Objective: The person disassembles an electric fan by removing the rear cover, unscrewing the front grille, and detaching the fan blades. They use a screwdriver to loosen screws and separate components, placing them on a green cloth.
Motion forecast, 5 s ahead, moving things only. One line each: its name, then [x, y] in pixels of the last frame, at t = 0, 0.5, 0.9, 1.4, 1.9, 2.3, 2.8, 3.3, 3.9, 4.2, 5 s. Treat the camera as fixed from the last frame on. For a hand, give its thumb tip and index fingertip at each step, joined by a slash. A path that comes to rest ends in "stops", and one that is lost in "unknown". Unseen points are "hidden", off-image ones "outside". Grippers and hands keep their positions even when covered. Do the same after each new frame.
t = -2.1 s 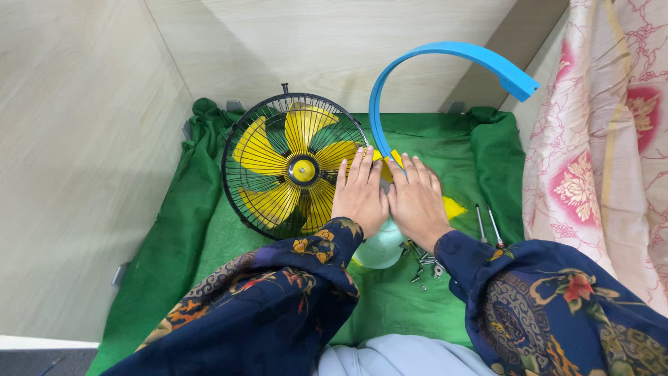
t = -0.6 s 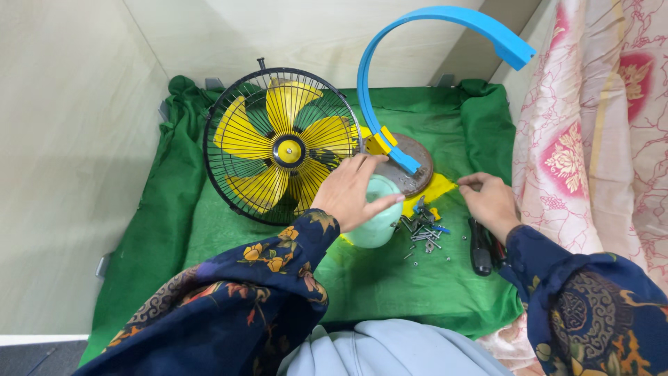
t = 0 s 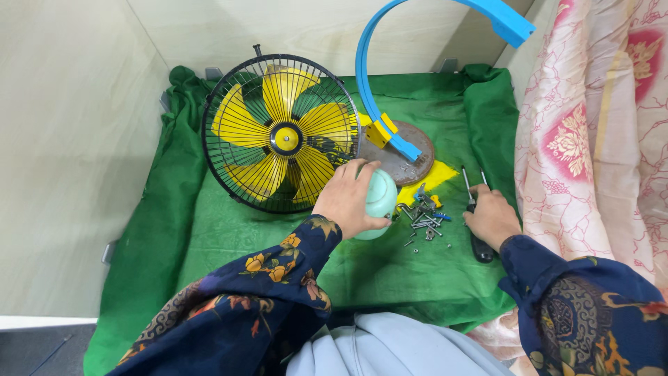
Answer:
mint green motor cover: [374, 203] [365, 196] [353, 204] [314, 181] [296, 176] stops
caged fan head with yellow blades: [282, 135] [282, 135] [282, 135] [236, 108] [216, 122] stops
fan stand with round gray base and curved blue arm: [401, 153] [401, 153] [401, 153] [401, 153] [401, 153] [401, 153] [398, 143] [394, 137] [425, 109] [458, 98] [415, 137]
black-handled screwdriver: [474, 217] [469, 229] [462, 230] [459, 225] [469, 213] [480, 185] [454, 126] [433, 88] [438, 60] [470, 56] [456, 144]
left hand: [386, 224]/[376, 162] [374, 214]/[346, 152] [363, 224]/[339, 165] [326, 198]/[304, 145] [338, 195]/[343, 152] [375, 180]/[373, 148] [388, 134]/[364, 98] [390, 109]/[355, 99] [403, 115]/[373, 89] [435, 134]/[411, 117] [410, 142]/[383, 132]
right hand: [467, 216]/[476, 191] [468, 217]/[474, 192] [465, 218]/[473, 190] [462, 217]/[472, 187] [462, 219]/[472, 187] [458, 204]/[470, 178] [439, 163]/[432, 162] [422, 145]/[430, 156] [442, 133]/[454, 132] [466, 125]/[477, 128] [403, 168]/[402, 159]

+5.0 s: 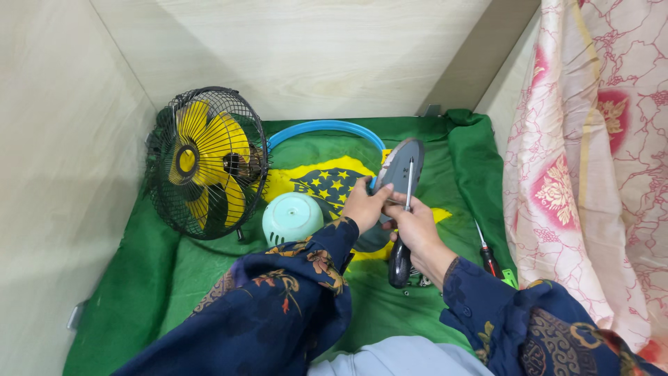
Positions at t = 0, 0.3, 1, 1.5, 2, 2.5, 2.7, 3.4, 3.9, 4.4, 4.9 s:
fan stand with round gray base and curved blue arm: [396, 180] [378, 182] stops
black-handled screwdriver: [404, 225] [429, 228] [437, 208] [444, 210] [437, 209] [436, 201] [435, 202] [434, 203] [435, 202] [434, 204] [433, 207]
left hand: [393, 182]/[368, 172] [357, 180]/[351, 176] [385, 176]/[374, 141] [371, 174]/[366, 152] [370, 176]/[365, 155] stops
right hand: [387, 208]/[386, 199] [419, 219]/[417, 206] [432, 216]/[426, 212] [451, 214]/[444, 213] [442, 213]/[437, 210] [445, 212]/[438, 196] [439, 216]/[443, 204] [439, 218]/[441, 200] [445, 204]/[438, 196] [448, 200]/[433, 202] [438, 221]/[435, 214]

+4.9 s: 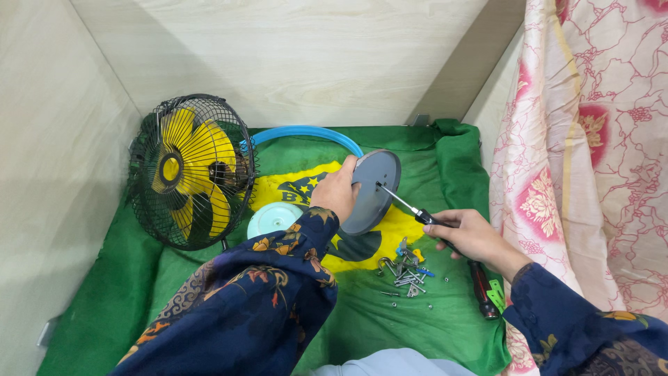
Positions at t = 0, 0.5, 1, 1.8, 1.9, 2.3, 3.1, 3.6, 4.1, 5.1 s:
black-handled screwdriver: [424, 217] [423, 216] [419, 220] [473, 254] [467, 251] [456, 215] [445, 219] [444, 220] [433, 228] [417, 220]
dark red-handled screwdriver: [478, 277] [478, 277] [478, 277] [478, 277] [470, 281] [438, 222] [422, 224] [420, 227] [426, 235] [419, 222]
right hand: [429, 231]/[426, 224] [427, 231]/[428, 216] [424, 223]/[418, 214] [467, 274]/[483, 266] [462, 275]/[478, 263] [436, 236]/[456, 229] [426, 238]/[443, 230] [425, 241]/[442, 232] [423, 241]/[441, 228] [413, 226]/[416, 226]

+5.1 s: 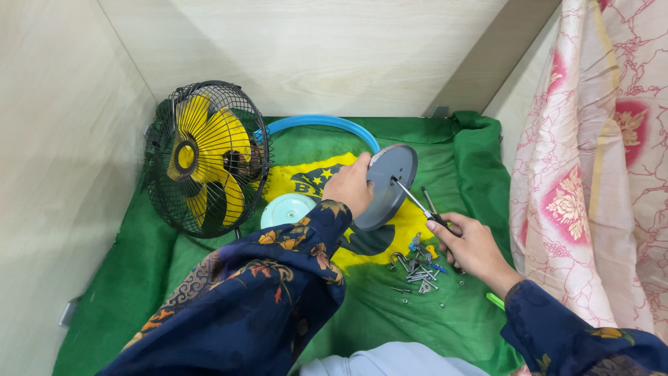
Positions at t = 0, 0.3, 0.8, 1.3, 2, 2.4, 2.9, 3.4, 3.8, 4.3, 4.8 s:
black-handled screwdriver: [435, 219] [455, 222] [470, 224] [472, 221] [438, 218] [441, 216] [444, 214] [443, 210] [444, 207] [442, 208] [449, 207]
dark red-handled screwdriver: [436, 217] [436, 217] [469, 240] [482, 247] [520, 267] stops
left hand: [372, 184]/[367, 165] [370, 184]/[366, 164] [369, 184]/[363, 162] [371, 185]/[365, 160] [370, 184]/[365, 165] [370, 184]/[365, 164] [370, 185]/[365, 164] [369, 185]/[365, 162] [369, 184]/[364, 160] [392, 174]/[368, 140] [400, 160]/[391, 139]
right hand: [431, 226]/[433, 225] [439, 239]/[455, 233] [465, 243]/[478, 233] [466, 233]/[480, 227] [435, 230]/[444, 226] [440, 225]/[445, 218] [447, 227]/[445, 202] [459, 216]/[443, 200] [450, 221]/[447, 201] [452, 214]/[446, 208] [465, 218]/[457, 208]

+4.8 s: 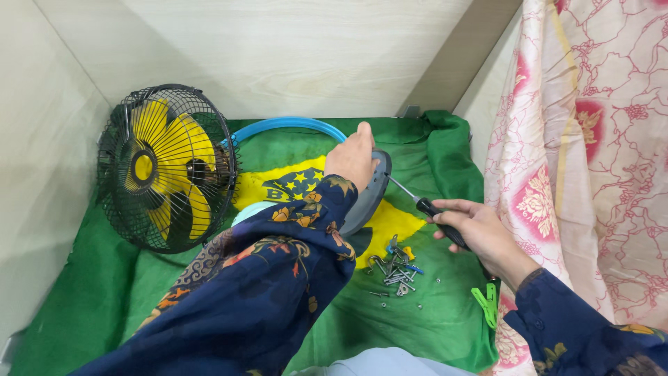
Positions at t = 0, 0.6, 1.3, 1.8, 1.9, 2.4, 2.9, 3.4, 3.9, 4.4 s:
black-handled screwdriver: [426, 207] [425, 204] [423, 200] [424, 193] [423, 193] [423, 194] [417, 201] [416, 203] [421, 197] [422, 195]
left hand: [377, 161]/[368, 141] [365, 163]/[370, 150] stops
right hand: [442, 217]/[434, 207] [437, 215]/[431, 201] [441, 200]/[439, 215] [433, 201]/[439, 192] [433, 207]/[438, 194] [432, 209]/[433, 192] [432, 205]/[424, 201] [426, 206]/[424, 204] [426, 210]/[429, 191] [434, 214]/[434, 194]

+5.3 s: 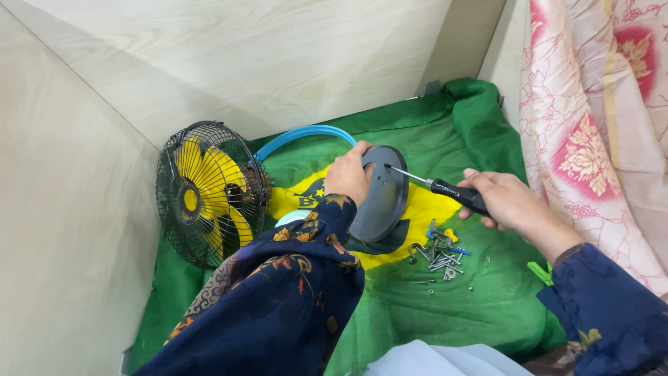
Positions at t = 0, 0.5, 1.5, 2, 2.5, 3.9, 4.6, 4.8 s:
right hand: [466, 178]/[458, 188] [463, 189]/[471, 183] [461, 194]/[470, 176] [466, 183]/[466, 183] [464, 176]/[470, 179] [471, 170]/[476, 174] [469, 181]/[472, 181] [464, 192]/[469, 179]

